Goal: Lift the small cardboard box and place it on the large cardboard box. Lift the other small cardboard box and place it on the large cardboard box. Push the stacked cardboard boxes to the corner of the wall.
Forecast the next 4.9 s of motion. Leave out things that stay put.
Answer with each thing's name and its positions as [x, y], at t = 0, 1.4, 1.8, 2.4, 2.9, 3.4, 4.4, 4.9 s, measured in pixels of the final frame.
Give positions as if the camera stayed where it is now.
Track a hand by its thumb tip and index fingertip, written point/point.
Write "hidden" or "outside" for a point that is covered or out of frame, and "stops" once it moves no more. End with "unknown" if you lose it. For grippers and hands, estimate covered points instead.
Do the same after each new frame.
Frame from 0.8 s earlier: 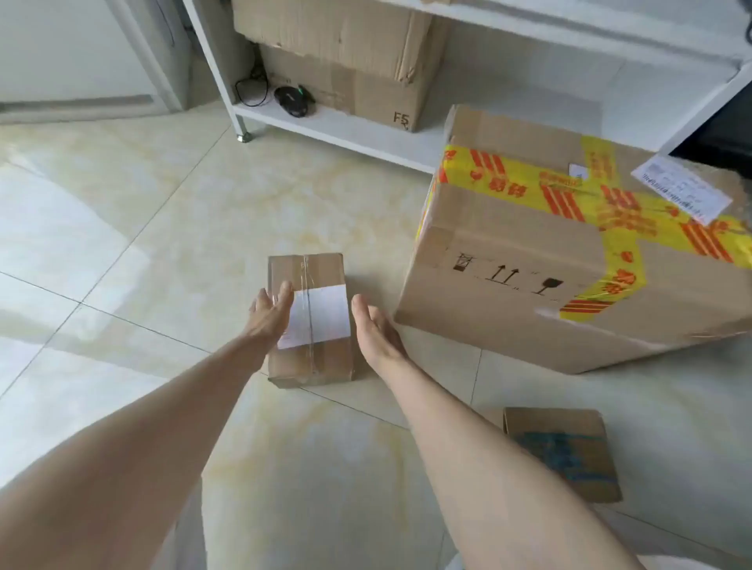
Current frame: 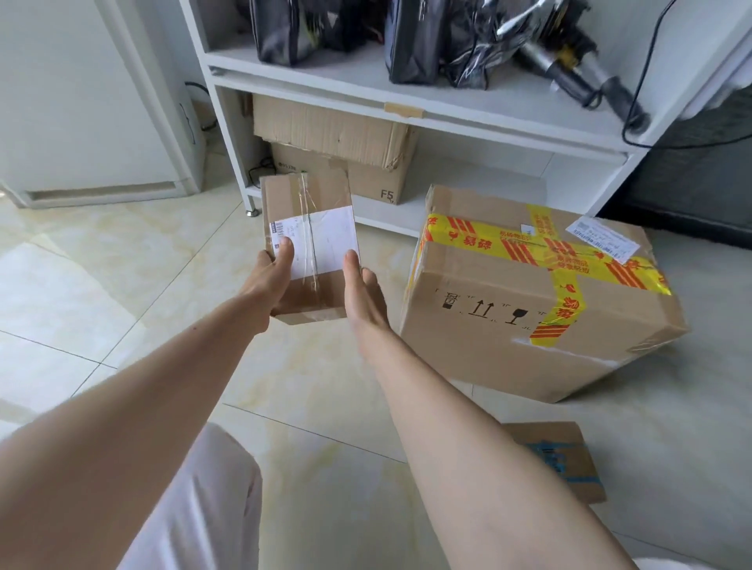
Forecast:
small cardboard box with clear tape and white label: [311, 244] [529, 211] stops
small cardboard box with blue tape: [558, 461] [558, 461] [558, 461] [622, 473] outside [674, 224] [635, 241] [635, 241]
left hand: [287, 232]/[283, 253] [476, 212]/[430, 204] [514, 409]/[496, 386] [577, 447]/[590, 447] outside [640, 244]/[636, 201] [622, 170]/[554, 121] [437, 255]/[428, 204]
right hand: [348, 249]/[351, 270] [666, 254]/[643, 266] [612, 431]/[615, 457] [694, 447]/[676, 473] outside [721, 245]/[741, 226] outside [676, 314]/[685, 277]

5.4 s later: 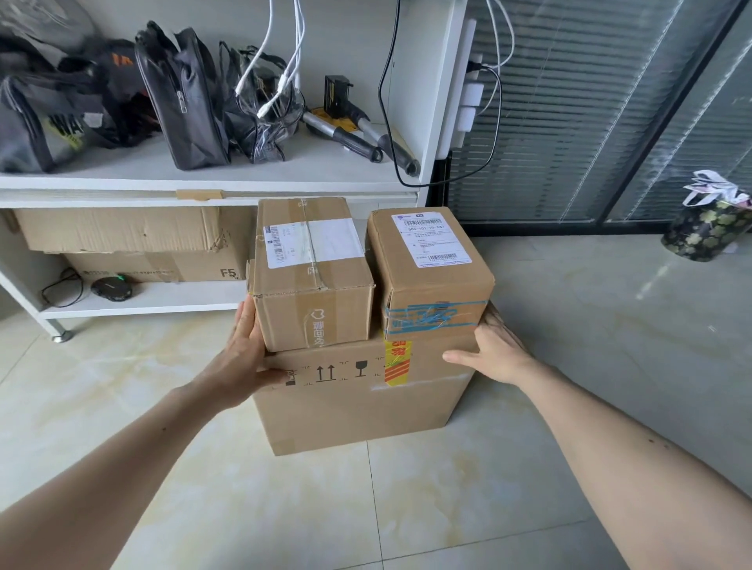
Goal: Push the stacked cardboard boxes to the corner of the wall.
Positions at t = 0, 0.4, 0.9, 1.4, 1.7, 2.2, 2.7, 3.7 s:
small cardboard box with clear tape and white label: [311, 274] [377, 272] [521, 263] [549, 224] [560, 198] [548, 166] [531, 152] [522, 155]
small cardboard box with blue tape: [429, 269] [493, 282] [627, 296] [636, 255] [631, 223] [602, 179] [576, 160] [567, 156]
large cardboard box with yellow tape: [364, 378] [418, 382] [525, 372] [553, 318] [567, 276] [560, 222] [548, 200] [544, 197]
left hand: [285, 374]/[273, 300] [335, 369]/[330, 293] [452, 329]/[451, 269] [488, 291]/[489, 236] [506, 259]/[504, 212] [507, 218]/[507, 178] [505, 199]/[497, 163] [502, 197]/[491, 160]
right hand: [444, 352]/[455, 301] [499, 374]/[516, 321] [613, 403]/[642, 350] [627, 347]/[646, 305] [628, 305]/[642, 272] [603, 238]/[613, 211] [582, 211]/[589, 184] [573, 203]/[586, 171]

